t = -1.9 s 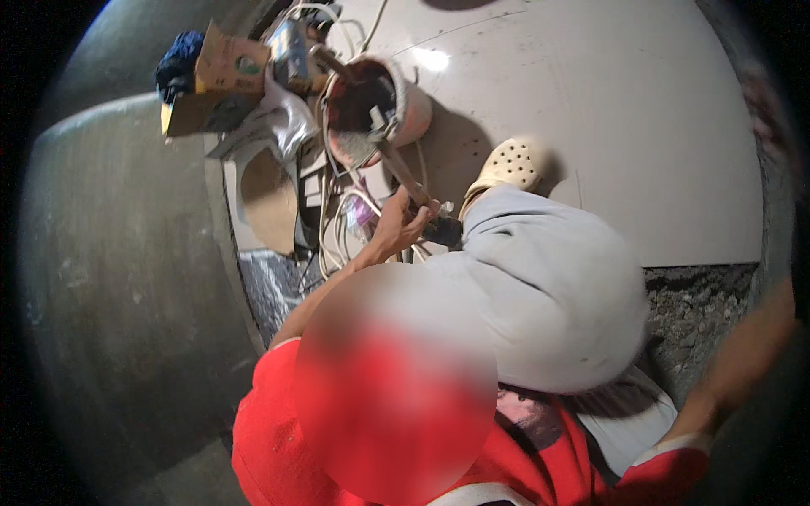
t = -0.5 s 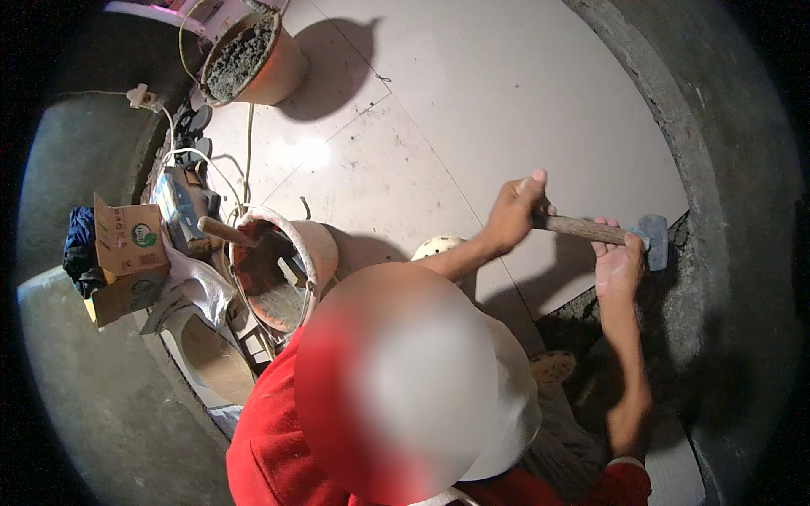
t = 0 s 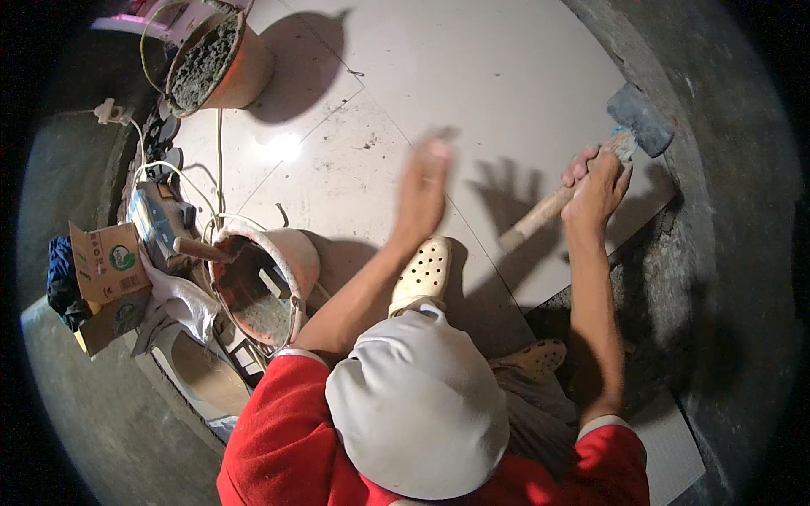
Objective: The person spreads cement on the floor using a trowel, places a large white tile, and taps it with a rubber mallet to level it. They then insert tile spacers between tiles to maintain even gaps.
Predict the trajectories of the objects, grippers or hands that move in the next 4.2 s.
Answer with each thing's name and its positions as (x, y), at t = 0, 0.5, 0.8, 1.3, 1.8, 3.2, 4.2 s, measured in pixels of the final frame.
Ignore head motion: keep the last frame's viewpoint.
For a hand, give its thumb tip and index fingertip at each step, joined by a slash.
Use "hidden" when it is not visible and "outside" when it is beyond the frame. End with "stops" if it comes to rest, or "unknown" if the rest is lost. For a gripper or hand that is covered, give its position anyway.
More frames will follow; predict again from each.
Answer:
rubber mallet with wooden handle: (595, 171) (611, 134) (587, 150) (624, 135) (629, 88) (620, 147) hidden
left hand: (444, 152)/(450, 141) (502, 165)/(519, 176) (476, 173)/(481, 186) (420, 122)/(451, 141) (462, 84)/(432, 53) (538, 175)/(525, 119) (494, 243)/(520, 199)
right hand: (600, 150)/(600, 148) (619, 119)/(628, 121) (587, 137)/(598, 137) (623, 115)/(628, 117) (603, 120)/(601, 110) (607, 172)/(607, 185) (631, 193)/(637, 192)

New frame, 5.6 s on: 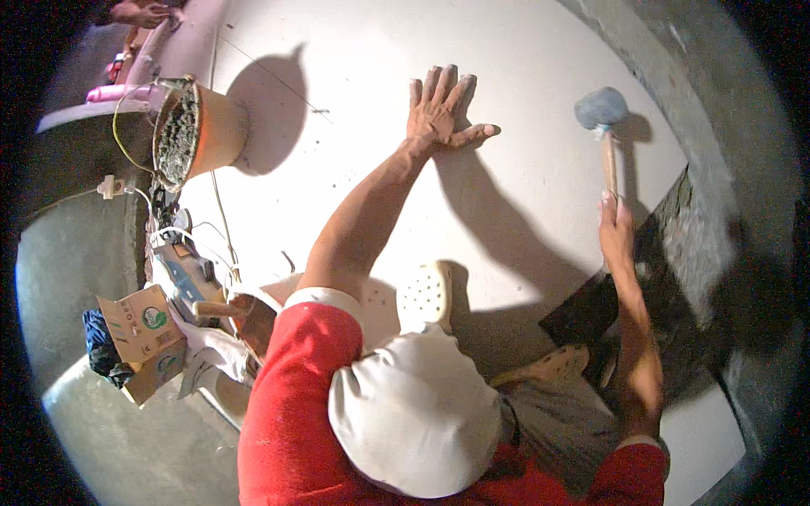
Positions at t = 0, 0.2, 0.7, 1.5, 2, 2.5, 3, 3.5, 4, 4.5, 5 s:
rubber mallet with wooden handle: (607, 152) (681, 128) (611, 114) (592, 89) (575, 96) (586, 122) (586, 141) (599, 148) (597, 175) (591, 210) (648, 222)
left hand: (494, 136)/(469, 78) (486, 94)/(450, 50) (479, 84)/(441, 44) (482, 85)/(441, 41) (482, 85)/(444, 43) (481, 79)/(444, 42) (443, 124)/(403, 91) (502, 249)/(495, 177) (481, 228)/(493, 179) (476, 231)/(484, 181) (473, 250)/(489, 195)
right hand: (605, 196)/(605, 204) (631, 169)/(629, 168) (607, 143)/(613, 140) (570, 130)/(577, 135) (573, 134)/(581, 138) (579, 162)/(584, 165) (576, 191)/(589, 184) (602, 191)/(608, 185) (599, 214)/(604, 206) (602, 236)/(608, 227) (660, 268)/(663, 256)

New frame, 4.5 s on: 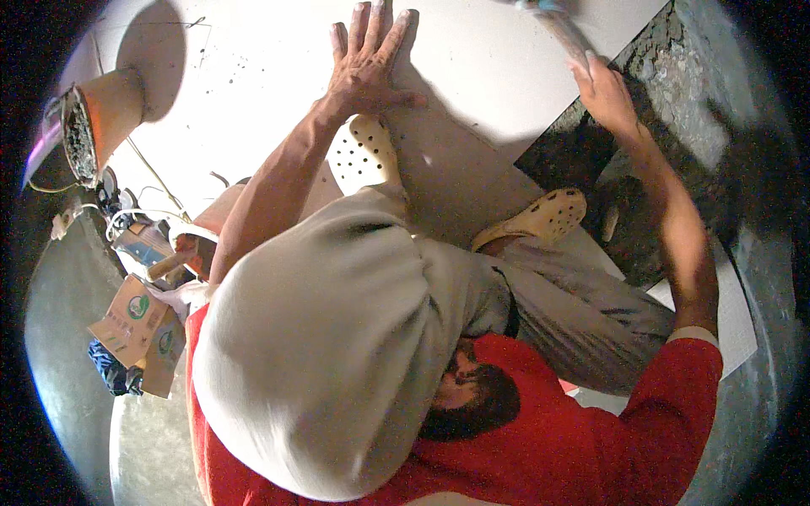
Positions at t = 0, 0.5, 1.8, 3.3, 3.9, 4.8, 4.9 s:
rubber mallet with wooden handle: (557, 25) (645, 44) (644, 260) stops
long grey tile spacer strip: hidden hidden hidden (650, 206) (643, 187) (627, 89) (622, 78)
small bunch of thin tile spacers: hidden hidden hidden hidden (626, 172) (595, 64) (588, 53)
left hand: (414, 70)/(406, 11) (417, 91)/(418, 25) (502, 16)/(500, 17) (651, 142)/(644, 134) (606, 150)/(584, 140) (596, 55)/(567, 43) (589, 45)/(561, 33)
right hand: (579, 54)/(585, 47) (664, 98)/(664, 86) (603, 190)/(606, 181) (653, 199)/(653, 189) (617, 146)/(624, 145) (585, 313)/(588, 315) (585, 313)/(587, 315)

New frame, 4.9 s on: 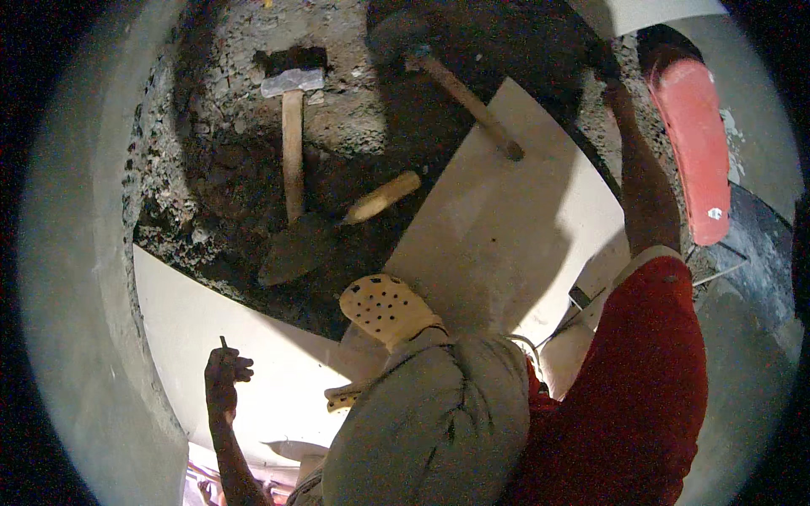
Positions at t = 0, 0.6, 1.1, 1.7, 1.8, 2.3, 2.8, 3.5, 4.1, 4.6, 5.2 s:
rubber mallet with wooden handle: (443, 78) (443, 78) (443, 78) (349, 84) (328, 87) (213, 120) (90, 344) (187, 346) (143, 354) (173, 330) (164, 316)
long grey tile spacer strip: (224, 344) (232, 360) (249, 385) (271, 403) (287, 418) (318, 429) (343, 436) stops
small bunch of thin tile spacers: (232, 362) (239, 377) (248, 379) (274, 401) (291, 415) (315, 428) (333, 438) stops
left hand: (227, 352)/(234, 352) (236, 369)/(239, 364) (246, 368)/(241, 354) (287, 388)/(290, 387) (299, 407)/(300, 404) (285, 394)/(269, 402) (223, 381)/(221, 394) (224, 385)/(221, 397) (226, 381)/(220, 396) (308, 371)/(264, 372) (306, 378)/(260, 375)
right hand: (607, 80)/(612, 74) (566, 76)/(562, 61) (501, 98)/(495, 84) (330, 179)/(316, 165) (338, 145)/(326, 133) (268, 133)/(263, 115) (138, 333)/(136, 315) (195, 342)/(188, 328) (209, 341)/(208, 329) (210, 328)/(211, 315) (197, 313)/(200, 294)

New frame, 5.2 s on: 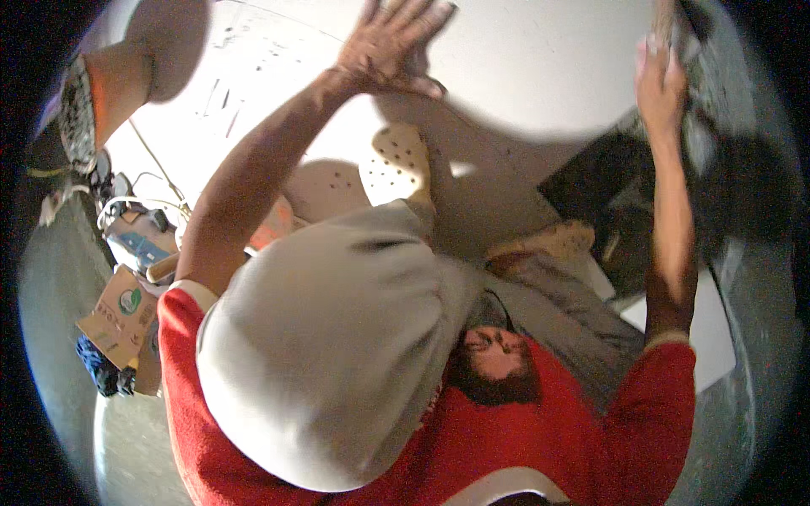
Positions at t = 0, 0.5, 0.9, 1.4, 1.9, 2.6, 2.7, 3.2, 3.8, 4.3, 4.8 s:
rubber mallet with wooden handle: (663, 15) (704, 18) hidden outside outside outside outside outside (607, 15) (572, 9) (628, 42)
left hand: (452, 97)/(452, 1) (433, 91)/outside outside outside outside (394, 55)/(320, 1) (399, 57)/(322, 3) (405, 55)/(324, 18) (410, 78)/(343, 20) (410, 78)/(336, 17) (406, 78)/(334, 15)
right hand: (639, 51)/(636, 57) (622, 50)/(621, 47) (655, 19)/(662, 15) outside outside outside outside outside (592, 32)/(601, 25) (601, 52)/(608, 31) (616, 68)/(622, 49)

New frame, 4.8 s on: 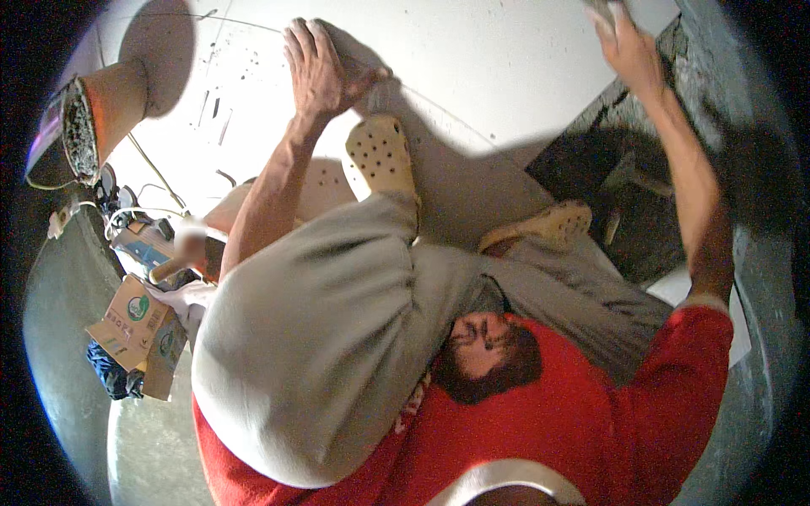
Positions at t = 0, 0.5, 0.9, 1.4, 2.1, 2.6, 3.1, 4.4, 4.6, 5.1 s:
rubber mallet with wooden handle: (600, 13) outside outside hidden outside outside (596, 36) outside outside outside
long grey tile spacer strip: (224, 128) (224, 128) (224, 128) (224, 128) (224, 128) (224, 128) (224, 128) (221, 133) (237, 111) (408, 36)
left hand: (385, 74)/(311, 22) (388, 63)/(327, 6) outside unknown
right hand: (593, 41)/(595, 21) (587, 42)/(598, 40) (597, 21)/(609, 26) outside (592, 8)/(602, 15) (601, 53)/(608, 45) (592, 58)/(598, 40) (592, 43)/(608, 37) (587, 35)/(598, 24) (438, 32)/(437, 28)

